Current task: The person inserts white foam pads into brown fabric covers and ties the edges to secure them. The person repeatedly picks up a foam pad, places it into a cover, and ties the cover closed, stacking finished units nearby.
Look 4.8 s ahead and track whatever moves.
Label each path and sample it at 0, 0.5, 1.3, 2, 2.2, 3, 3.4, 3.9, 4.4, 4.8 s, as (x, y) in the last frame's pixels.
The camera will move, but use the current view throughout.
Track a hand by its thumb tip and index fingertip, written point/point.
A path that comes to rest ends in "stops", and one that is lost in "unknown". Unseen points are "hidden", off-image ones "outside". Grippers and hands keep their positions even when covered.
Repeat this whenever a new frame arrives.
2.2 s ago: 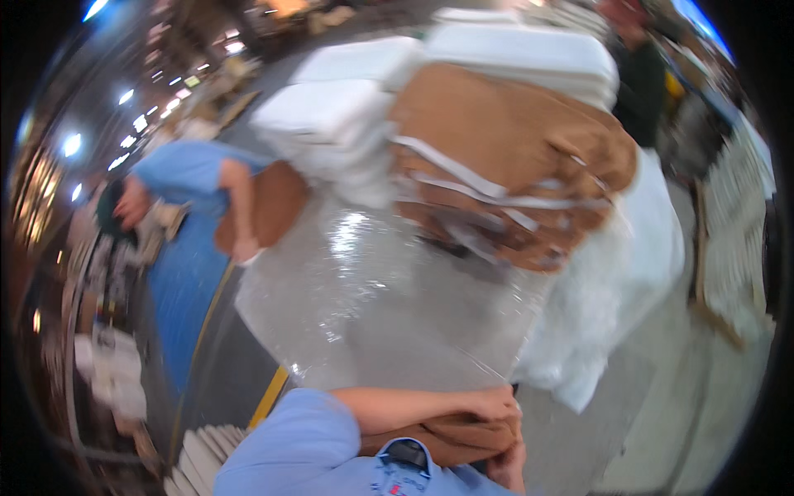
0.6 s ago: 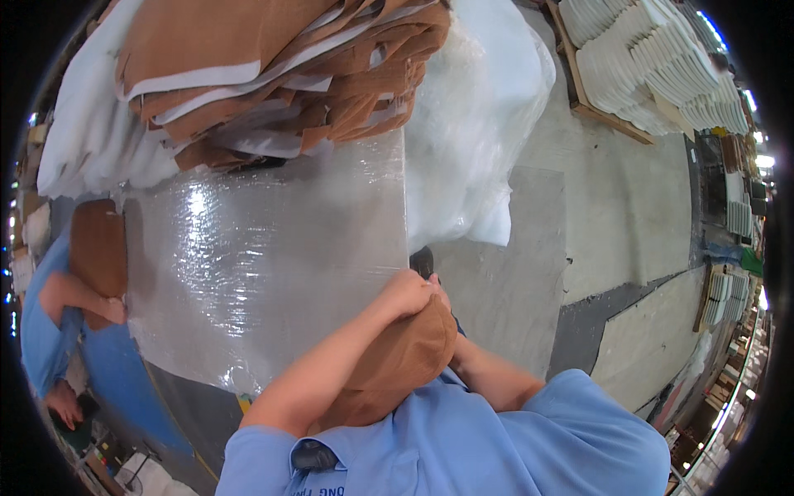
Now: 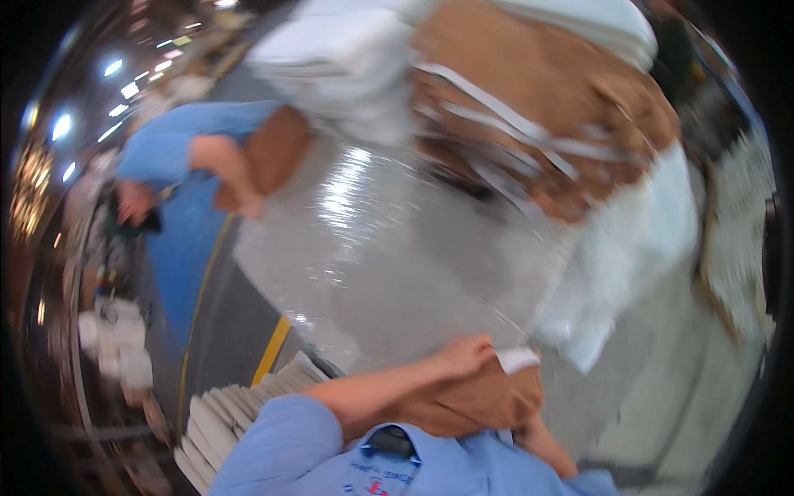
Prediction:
brown fabric-covered cushion: (457, 404) (478, 397) (447, 406) (488, 394) (460, 380) (436, 392) (487, 305) (484, 365) (469, 357) (471, 367)
left hand: (494, 351)/(490, 349) (498, 341)/(499, 331) (496, 356)/(493, 340) (507, 346)/(503, 337) (436, 363)/(434, 352) (425, 378)/(431, 367) (461, 315)/(467, 290) (466, 371)/(475, 355) (485, 323)/(478, 324) (479, 330)/(476, 326)

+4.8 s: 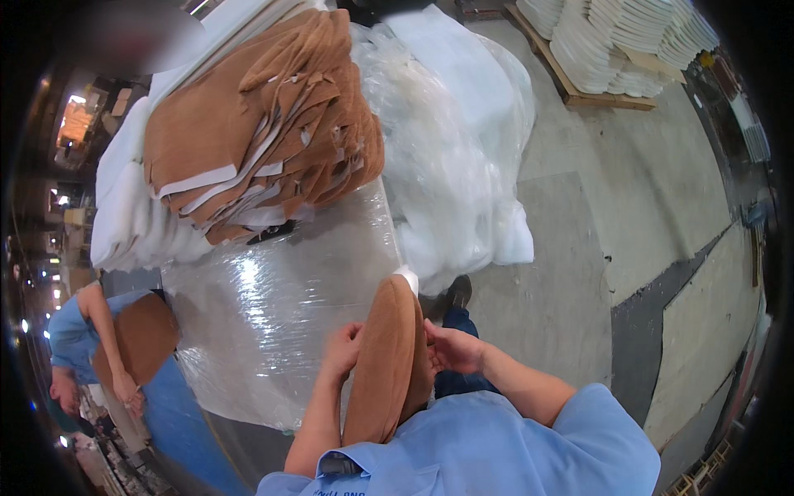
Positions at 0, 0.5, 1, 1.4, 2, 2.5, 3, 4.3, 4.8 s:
brown fabric-covered cushion: (387, 362) (395, 364) (402, 346) (415, 342) (421, 353) (429, 370) (435, 380) (445, 383) (444, 375)
left hand: (370, 329)/(368, 327) (368, 331)/(364, 338) (382, 301)/(397, 301) (401, 294)/(416, 300) (401, 305)/(409, 308) (408, 306)/(417, 311) (413, 302)/(413, 316) (442, 313)/(441, 312) (447, 308)/(442, 306)
right hand: (425, 321)/(405, 347) (434, 329)/(434, 325) (445, 277)/(428, 280) (434, 275)/(418, 277) (456, 276)/(428, 279) (454, 292)/(422, 302) (449, 326)/(428, 340) (446, 303)/(450, 303) (450, 302)/(454, 303)

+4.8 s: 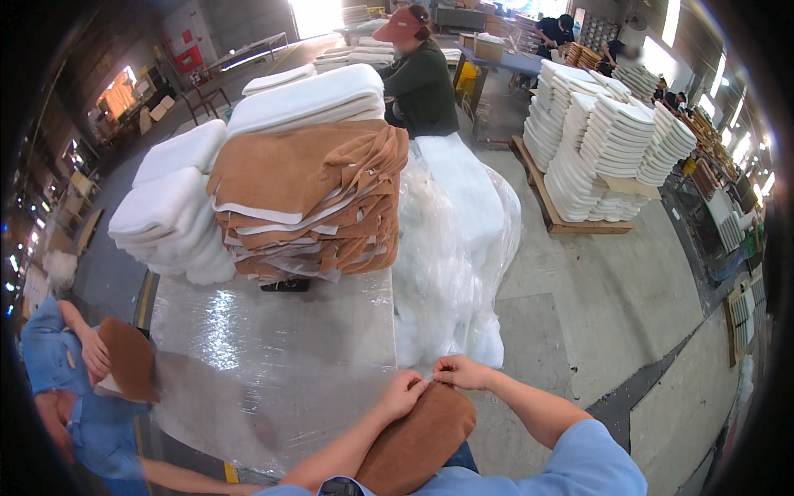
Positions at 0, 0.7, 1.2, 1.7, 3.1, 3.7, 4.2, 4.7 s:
brown fabric-covered cushion: (417, 440) (431, 441) (427, 449) (429, 443) (430, 431) (444, 427) (408, 423) (401, 425)
left hand: (428, 382)/(423, 382) (427, 384)/(422, 389) (425, 383)/(418, 389) (436, 383)/(425, 393) (456, 381)/(463, 383) (459, 384)/(460, 380) (456, 411)/(452, 389) (454, 401)/(451, 385)
right hand: (432, 378)/(434, 380) (435, 379)/(440, 383) (432, 381)/(434, 387) (440, 381)/(444, 385) (449, 385)/(438, 393) (467, 371)/(438, 376) (453, 362)/(447, 379) (445, 357)/(426, 380)

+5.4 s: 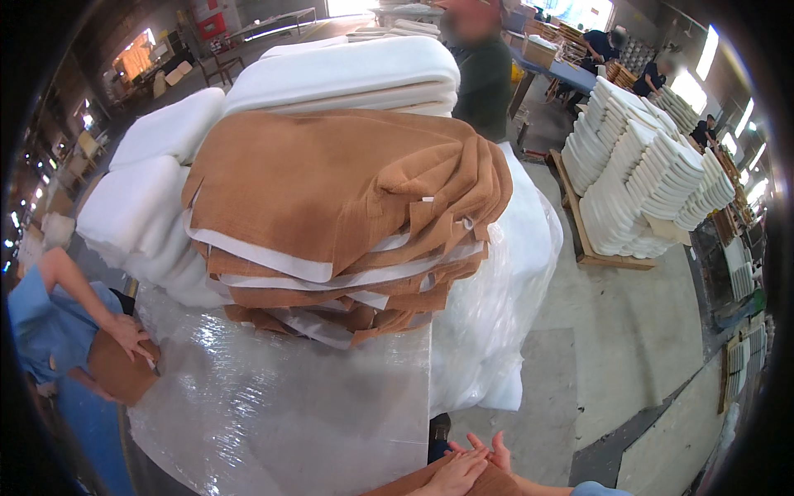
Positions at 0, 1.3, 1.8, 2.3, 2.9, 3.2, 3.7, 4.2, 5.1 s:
brown fabric-covered cushion: (424, 482) outside (445, 495) outside outside outside outside (319, 485) outside
left hand: (482, 461)/(485, 449) (479, 462)/(483, 443) (473, 463)/(479, 447) (456, 457)/(450, 431) (440, 447)/(440, 426) (369, 484)/(369, 464) outside outside outside
right hand: (502, 430)/(467, 434) (496, 421)/(464, 423) (484, 425)/(455, 427) (452, 428)/(431, 432) (488, 430)/(452, 417) (458, 450)/(460, 417) (467, 463)/(457, 437) outside/(414, 474) (459, 464)/(454, 465)

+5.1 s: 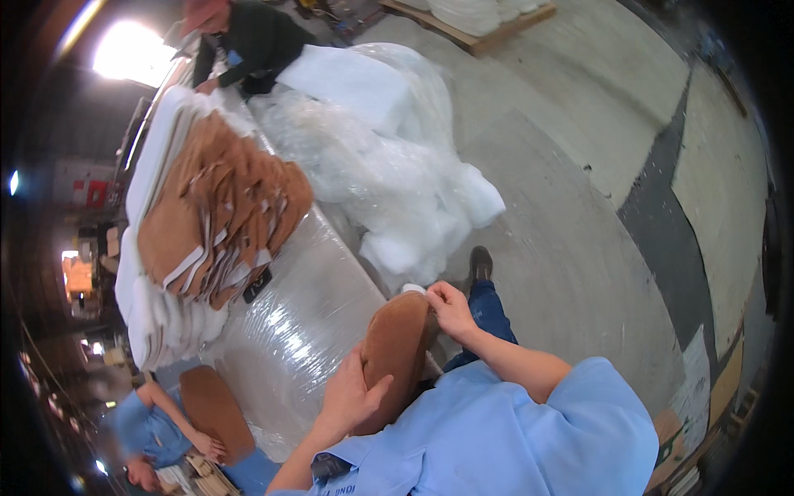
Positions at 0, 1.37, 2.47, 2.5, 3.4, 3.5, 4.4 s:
brown fabric-covered cushion: (392, 360) (401, 360) (452, 353) (452, 351) (471, 334) (473, 336) (477, 328)
left hand: (388, 377)/(364, 346) (436, 310)/(431, 309) (454, 293)/(450, 298) (452, 291)/(448, 297) (450, 269)/(443, 276) (451, 275)/(448, 279) (443, 284)/(453, 291)
right hand: (426, 293)/(425, 296) (442, 304)/(429, 310) (472, 277)/(456, 294) (471, 275)/(456, 293) (460, 267)/(452, 287) (465, 268)/(458, 287) (458, 272)/(460, 285)

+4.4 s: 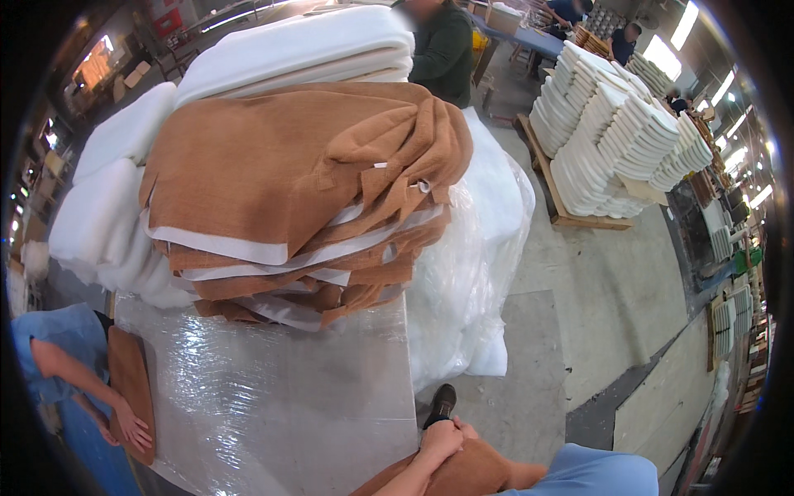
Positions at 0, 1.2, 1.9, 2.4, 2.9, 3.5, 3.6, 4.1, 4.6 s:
brown fabric-covered cushion: (453, 474) (433, 477) (449, 477) (420, 486) (433, 494) (419, 489) (411, 494) outside (398, 484)
left hand: (458, 432)/(458, 439) (472, 433)/(462, 447) (455, 426)/(449, 442) (419, 461)/(405, 458) (432, 436)/(417, 447) (440, 440)/(424, 445) (447, 453)/(430, 454) (436, 452)/(424, 458) (408, 438)/(399, 436)
right hand: (452, 415)/(446, 425) (459, 419)/(437, 430) (462, 415)/(441, 428) (454, 422)/(431, 437) (475, 439)/(446, 446) (425, 446)/(420, 448) (427, 452)/(421, 454) (422, 463)/(425, 461) (413, 434)/(417, 431)

